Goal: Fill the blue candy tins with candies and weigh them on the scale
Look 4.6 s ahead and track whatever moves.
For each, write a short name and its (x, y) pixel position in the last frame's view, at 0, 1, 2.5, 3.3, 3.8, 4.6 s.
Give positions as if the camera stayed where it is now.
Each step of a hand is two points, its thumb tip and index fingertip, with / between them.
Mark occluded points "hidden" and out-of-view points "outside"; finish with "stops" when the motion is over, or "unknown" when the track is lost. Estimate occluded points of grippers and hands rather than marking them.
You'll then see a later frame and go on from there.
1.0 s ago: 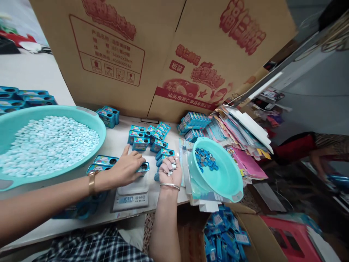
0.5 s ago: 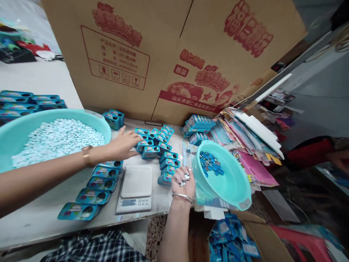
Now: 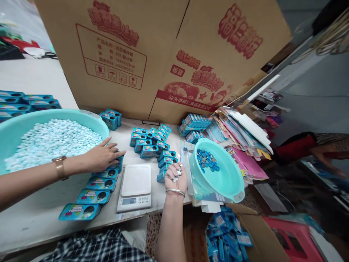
blue candy tin: (115, 162) (140, 173) (155, 162) (145, 169) (138, 175) (139, 174)
handful of pale blue candies: (177, 175) (175, 173) (155, 170) (168, 174) (174, 177) (172, 175)
left hand: (118, 160)/(125, 154) (121, 163)/(121, 137) (150, 160)/(155, 163) (144, 173)/(146, 165) (125, 169)/(117, 138) (138, 180)/(144, 162)
right hand: (180, 163)/(181, 167) (177, 163)/(178, 166) (160, 160)/(160, 162) (172, 165)/(173, 167) (176, 167)/(179, 169) (174, 164)/(175, 167)

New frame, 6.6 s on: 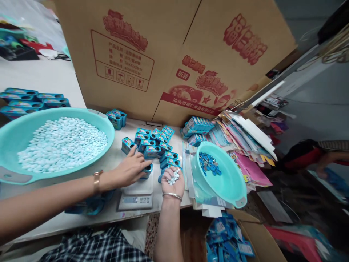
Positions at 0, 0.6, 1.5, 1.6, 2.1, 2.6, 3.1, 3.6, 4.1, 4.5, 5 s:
blue candy tin: (144, 170) (146, 169) (149, 168) (155, 165) (159, 165) (147, 166) (139, 171) (139, 171) (139, 171) (139, 171) (149, 170)
handful of pale blue candies: (174, 178) (174, 172) (167, 175) (164, 174) (159, 172) (168, 174) (171, 172) (138, 135) (152, 147) (162, 156) (163, 167)
left hand: (145, 171)/(152, 164) (118, 165)/(114, 140) (142, 169)/(148, 163) (147, 165)/(156, 161) (152, 160)/(160, 161) (143, 170)/(146, 163) (127, 168)/(126, 143) (104, 177)/(108, 162) (84, 185)/(89, 169) (127, 167)/(130, 155) (150, 173)/(154, 164)
right hand: (177, 168)/(178, 171) (177, 161)/(177, 165) (173, 167)/(173, 168) (169, 166)/(169, 166) (163, 162)/(163, 161) (172, 165)/(172, 167) (174, 161)/(175, 164) (138, 124)/(135, 127) (93, 117)/(91, 121) (163, 143)/(164, 146) (173, 153)/(170, 156)

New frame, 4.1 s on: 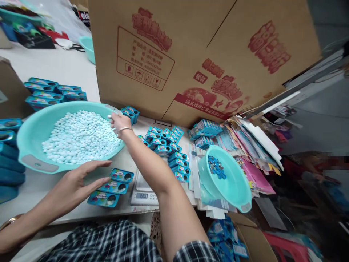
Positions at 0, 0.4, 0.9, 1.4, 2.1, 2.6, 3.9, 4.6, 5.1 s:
blue candy tin: (157, 170) (157, 170) (164, 170) (167, 167) (165, 171) (162, 171) (145, 154) (139, 145) (139, 145)
handful of pale blue candies: (168, 148) (177, 157) (176, 168) (178, 168) (182, 170) (189, 173) (187, 178) hidden hidden
left hand: (107, 179)/(110, 164) (146, 165)/(148, 154) (164, 173)/(167, 164) (175, 169)/(173, 169) (170, 169)/(169, 167) (148, 147)/(145, 148) (140, 156)/(146, 153) (132, 168)/(139, 162) (129, 173)/(128, 175)
right hand: (113, 114)/(112, 117) (178, 145)/(179, 147) (186, 155)/(183, 158) (188, 156)/(185, 159) (187, 158)/(188, 163) (193, 162)/(195, 165) (191, 165)/(189, 168) (149, 175)/(150, 171) (152, 175)/(151, 169)

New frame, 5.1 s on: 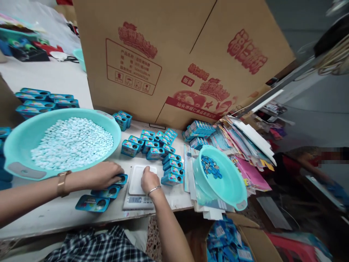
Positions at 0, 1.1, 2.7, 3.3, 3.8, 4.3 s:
blue candy tin: (118, 179) (150, 172) (161, 163) (151, 164) (149, 170) (149, 170)
handful of pale blue candies: hidden (183, 184) hidden (169, 175) (180, 174) (174, 169)
left hand: (120, 177)/(120, 179) (129, 156)/(130, 142) (156, 162)/(162, 165) (149, 166)/(151, 160) (138, 166)/(136, 141) (121, 171)/(125, 160)
right hand: (145, 177)/(145, 172) (187, 173)/(189, 175) unknown

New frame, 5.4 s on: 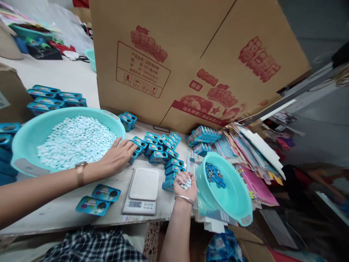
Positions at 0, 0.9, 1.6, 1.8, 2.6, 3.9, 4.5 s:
blue candy tin: (106, 194) (146, 175) (151, 176) (151, 176) (149, 170) (158, 176) (157, 173)
handful of pale blue candies: (187, 183) (187, 186) (182, 180) (180, 179) (162, 178) (160, 175) (178, 179)
left hand: (128, 159)/(135, 154) (147, 181)/(154, 174) (117, 173)/(119, 149) (120, 177)/(123, 153) (137, 170)/(151, 165) (148, 172)/(159, 170) (150, 176)/(154, 168)
right hand: (190, 174)/(191, 177) (190, 175)/(191, 179) (186, 169)/(185, 172) (185, 168)/(183, 171) (169, 169)/(169, 171) (166, 162)/(164, 167) (182, 169)/(182, 172)

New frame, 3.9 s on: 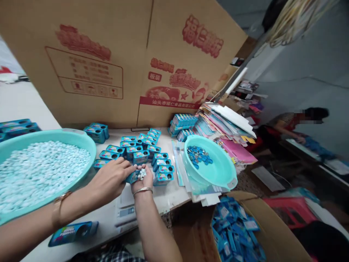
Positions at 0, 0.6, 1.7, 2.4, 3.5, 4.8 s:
blue candy tin: (73, 233) (73, 233) (73, 233) (73, 233) (73, 233) (98, 204)
handful of pale blue candies: (142, 174) (161, 171) (167, 173) (147, 169) (170, 170) (166, 170)
left hand: (124, 175)/(136, 170) (132, 179)/(135, 169) (101, 187)/(104, 168) (138, 180)/(142, 169) (115, 185)/(115, 165) (89, 209)/(98, 200)
right hand: (145, 160)/(144, 165) (164, 161)/(163, 164) (170, 162)/(169, 165) (154, 156)/(151, 159) (172, 159)/(171, 163) (167, 161)/(168, 164)

